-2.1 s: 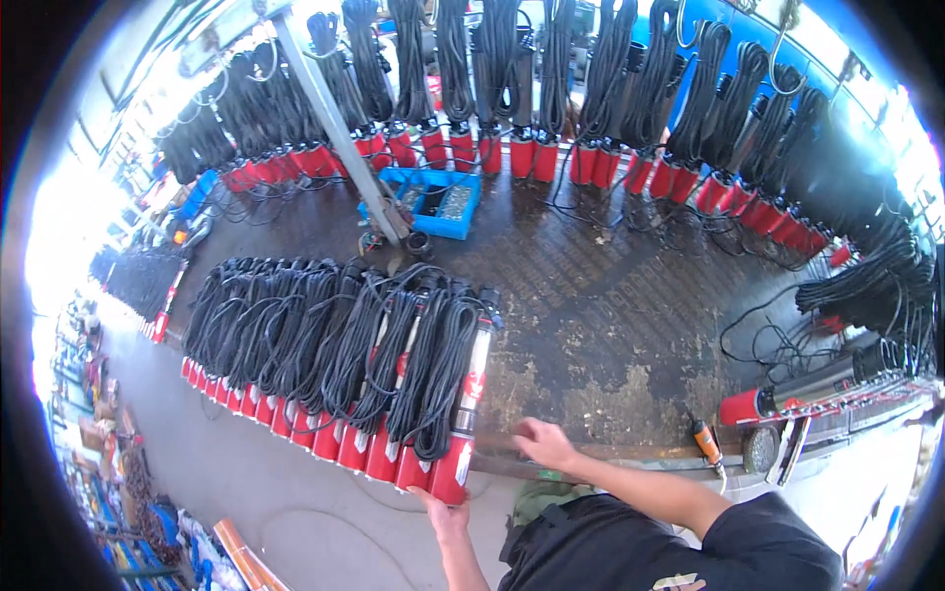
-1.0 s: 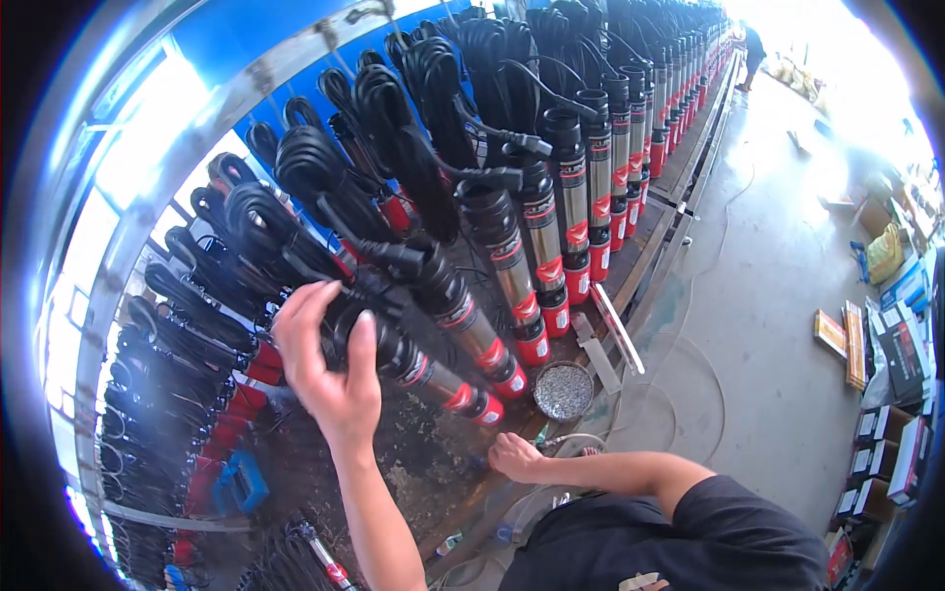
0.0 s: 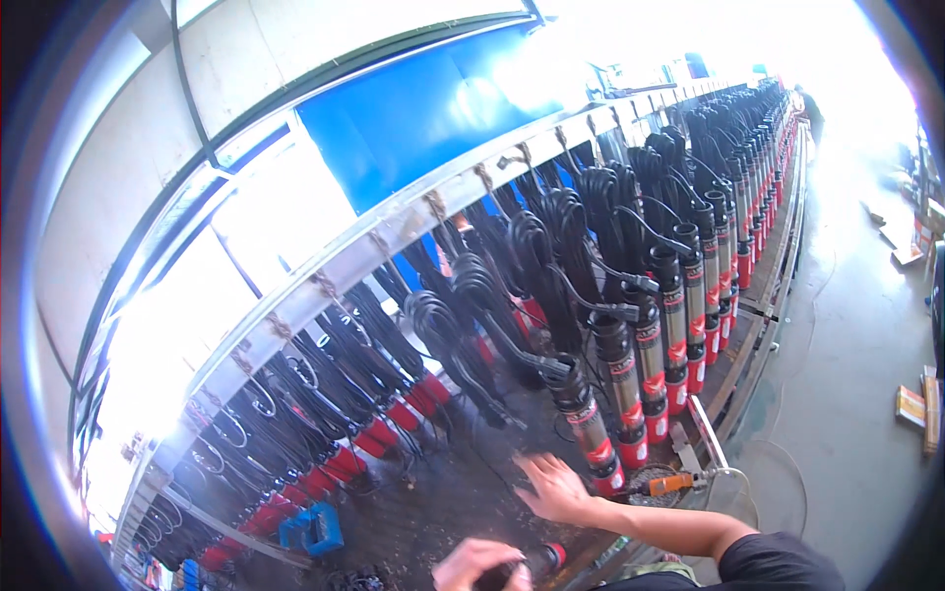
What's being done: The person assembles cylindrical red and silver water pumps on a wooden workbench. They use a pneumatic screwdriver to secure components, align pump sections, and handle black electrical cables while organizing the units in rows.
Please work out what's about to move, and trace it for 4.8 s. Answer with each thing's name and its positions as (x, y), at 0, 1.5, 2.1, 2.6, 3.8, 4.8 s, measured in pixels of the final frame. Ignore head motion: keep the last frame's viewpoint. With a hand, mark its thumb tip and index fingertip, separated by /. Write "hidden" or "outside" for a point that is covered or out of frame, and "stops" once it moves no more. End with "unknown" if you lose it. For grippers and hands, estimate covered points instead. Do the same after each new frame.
red and silver water pump: (520, 570) (517, 585) outside outside outside outside
coiled black power cable: (461, 359) (536, 490) (524, 517) stops
left hand: (524, 569)/(508, 558) outside outside outside outside (551, 556)/(542, 531)
right hand: (524, 491)/(528, 457) (467, 458)/(462, 462) (535, 523)/(521, 508) (544, 538)/(539, 539) (643, 506)/(649, 509) (632, 501)/(635, 502)

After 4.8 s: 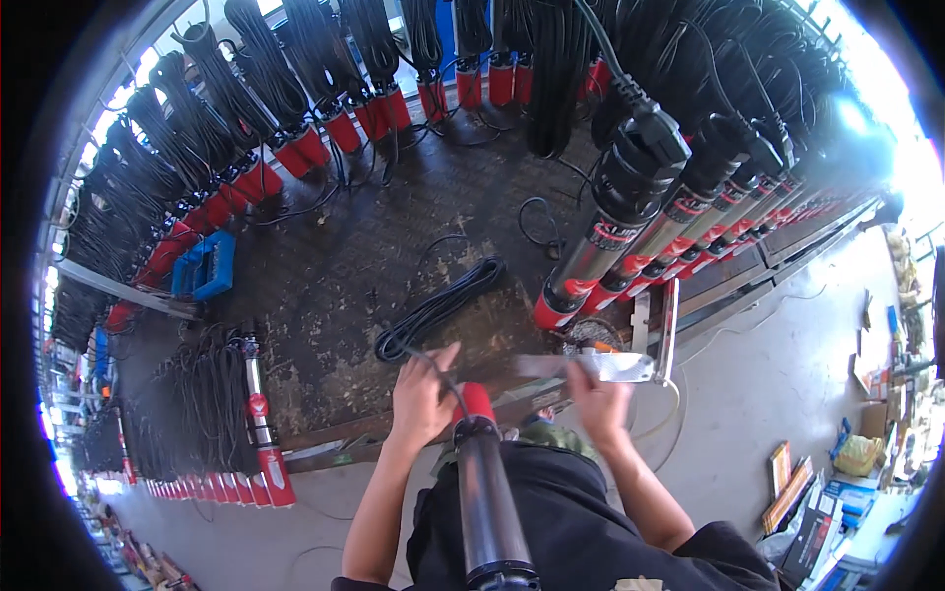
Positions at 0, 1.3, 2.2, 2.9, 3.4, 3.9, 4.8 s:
red and silver water pump: (487, 495) (504, 488) (490, 501) (488, 457) (412, 334) (462, 308) (448, 337)
flat metal mesh strip: (583, 366) (505, 398) (481, 428) hidden hidden hidden (463, 373)
left hand: (453, 385)/(455, 349) (452, 422)/(448, 416) (454, 460)/(461, 432) (489, 468)/(460, 427) (442, 386)/(430, 368) (467, 344)/(462, 354) (480, 386)/(440, 373)
right hand: (576, 364)/(577, 366) (512, 388)/(512, 378) (515, 439)/(497, 423) (492, 429)/(487, 418) (420, 391)/(407, 360) (463, 352)/(458, 349) (457, 372)/(477, 353)

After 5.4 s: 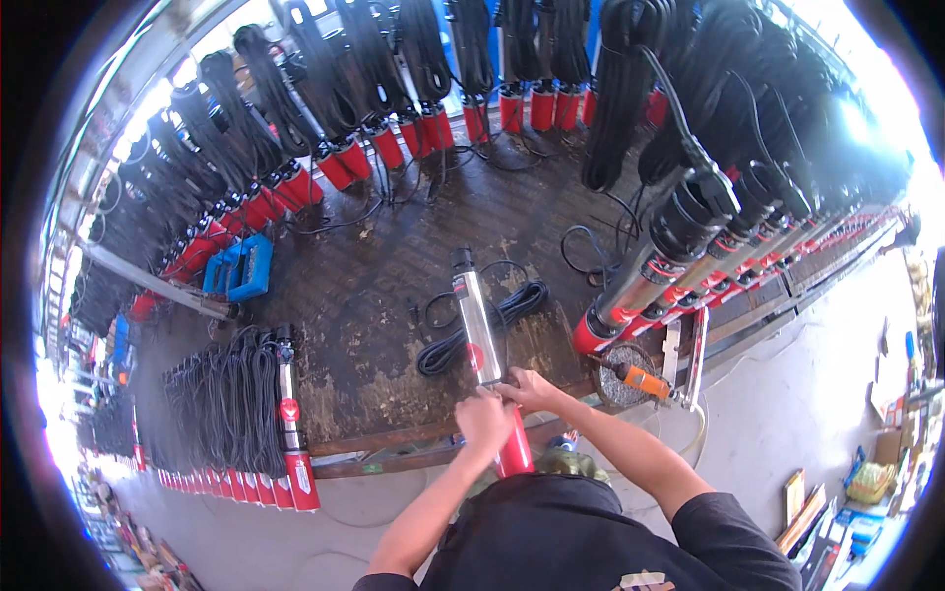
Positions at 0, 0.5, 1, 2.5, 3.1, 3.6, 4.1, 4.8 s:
orange pneumatic screwdriver: (642, 380) (642, 380) (639, 376) (643, 381) (665, 394) (572, 378) (569, 366) (570, 366)
right hand: (500, 395)/(499, 380) (569, 386)/(570, 380) (627, 393)/(627, 391) (580, 360)/(576, 370) (657, 378)/(657, 371) (542, 371)/(549, 347) (536, 364)/(547, 353) (532, 363)/(544, 353)

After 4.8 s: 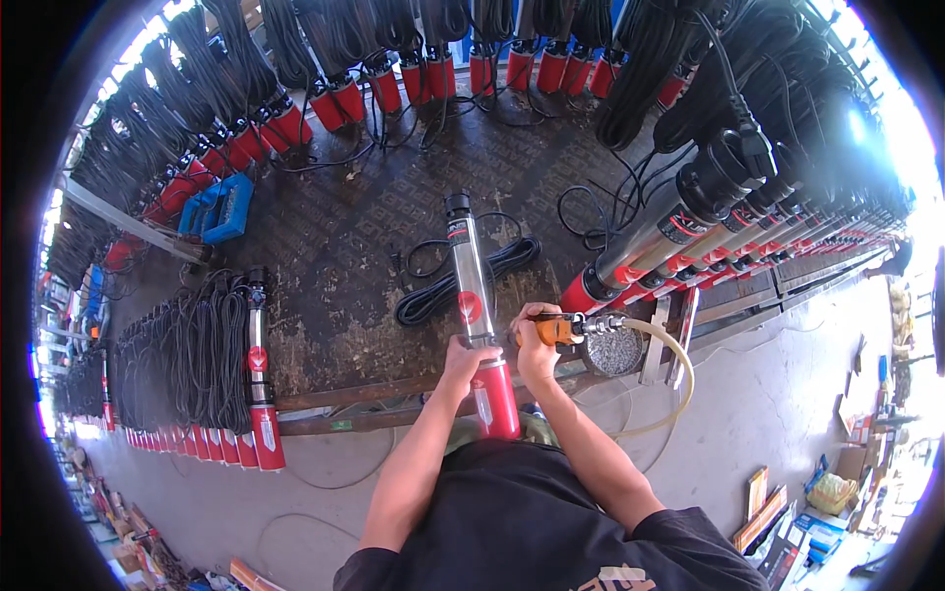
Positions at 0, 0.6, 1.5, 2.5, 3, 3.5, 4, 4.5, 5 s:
orange pneumatic screwdriver: (560, 328) (551, 333) (661, 440) (601, 395) (552, 361) (559, 353) (552, 344) (635, 381) (682, 432)
flat metal mesh strip: (484, 346) (483, 346) (483, 349) (483, 349) (481, 348) (484, 348) (484, 348) (493, 368) (487, 371)
left hand: (497, 350)/(479, 340) (496, 348)/(475, 337) (607, 338)/(606, 341) (515, 351)/(521, 360) (487, 361)/(493, 360) (436, 347)/(444, 355) (436, 322)/(444, 335) (479, 337)/(481, 349) (613, 352)/(606, 353)
right hand: (521, 320)/(535, 311) (517, 326)/(525, 316) (655, 410)/(666, 410) (574, 374)/(586, 364) (522, 350)/(532, 339) (522, 343)/(531, 336) (517, 337)/(526, 329) (610, 362)/(622, 354) (669, 402)/(681, 399)

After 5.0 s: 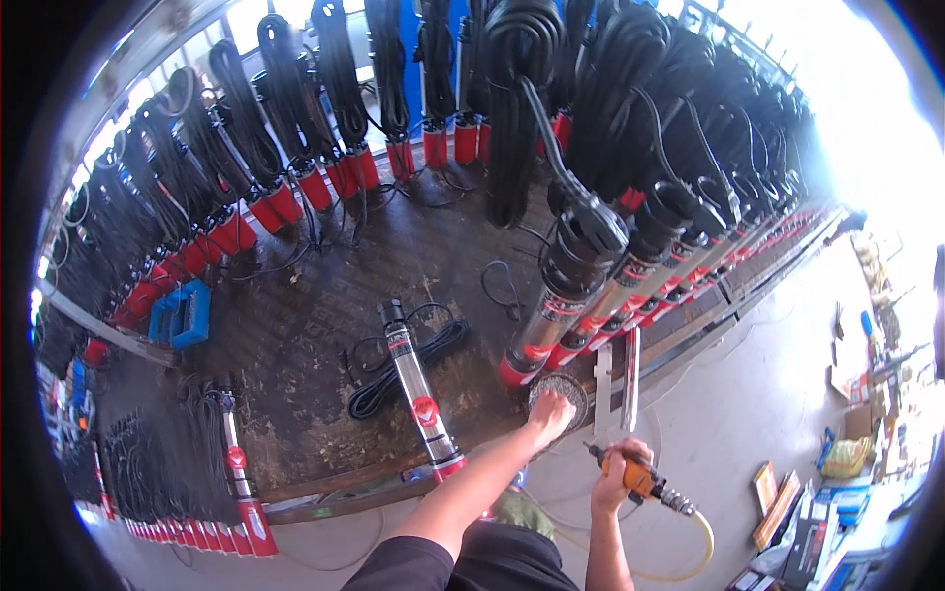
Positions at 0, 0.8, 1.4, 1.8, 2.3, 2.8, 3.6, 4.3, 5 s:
red and silver water pump: (425, 411) (425, 411) (425, 411) (425, 411) (431, 412) (434, 409) (446, 410) (437, 398) (449, 403)
orange pneumatic screwdriver: (636, 476) (528, 434) (435, 376) (420, 328) (422, 301) (431, 294) (433, 316) (410, 302) (409, 318)
left hand: (563, 409)/(558, 411) (434, 393)/(460, 396) (393, 370)/(407, 369) (406, 334)/(414, 329) (411, 347)/(415, 341) (388, 357)/(394, 359) (417, 327)/(422, 332) (429, 389)/(420, 386) (477, 435)/(433, 420)
right hand: (616, 452)/(627, 448) (489, 416)/(505, 403) (407, 369)/(413, 354) (402, 325)/(402, 313) (409, 303)/(408, 292) (412, 296)/(414, 287) (416, 314)/(414, 301) (400, 305)/(396, 296) (398, 309)/(399, 294)

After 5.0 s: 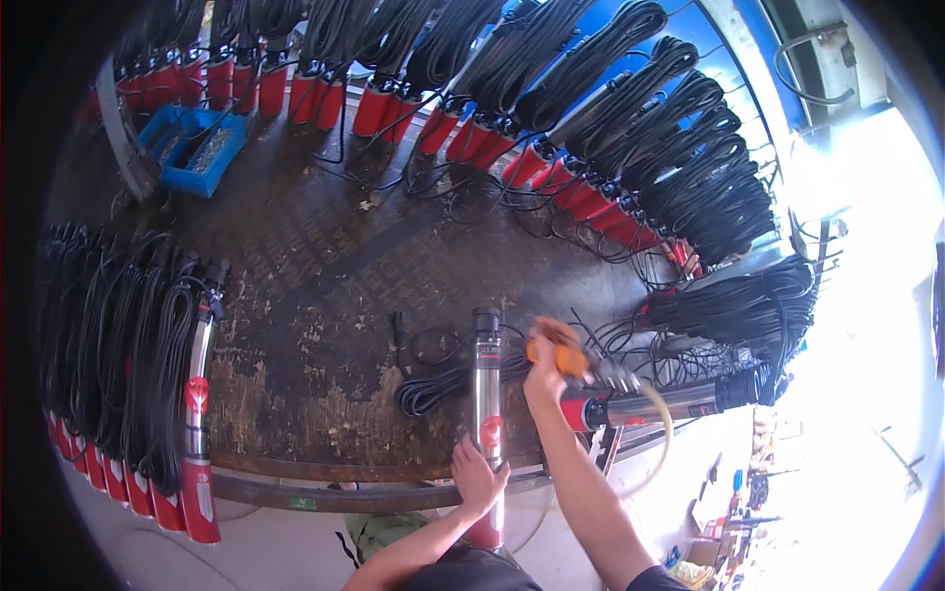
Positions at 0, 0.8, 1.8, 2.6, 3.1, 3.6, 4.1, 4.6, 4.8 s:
red and silver water pump: (487, 426) (418, 428) (451, 460) (483, 468) (537, 487) (537, 487) (479, 456) (482, 440) (481, 439)
orange pneumatic screwdriver: (565, 358) (532, 454) stops
long metal cable guard: hidden hidden hidden (612, 441) (561, 518) (569, 540) (489, 494) (486, 453) (501, 433)
left hand: (506, 465)/(469, 437) (444, 458)/(402, 436) (458, 474)/(418, 462) (465, 484)/(446, 469) (578, 501)/(573, 483) (570, 510)/(561, 510) (475, 408)/(460, 405) (506, 310)/(493, 325) (490, 303)/(487, 328)
right hand: (548, 340)/(553, 326) (484, 406)/(461, 414) (455, 548)/(449, 538) (601, 460)/(602, 460) (548, 542)/(559, 530) (584, 511)/(581, 503) (495, 513)/(500, 505) (483, 482)/(487, 474) (480, 449)/(495, 453)

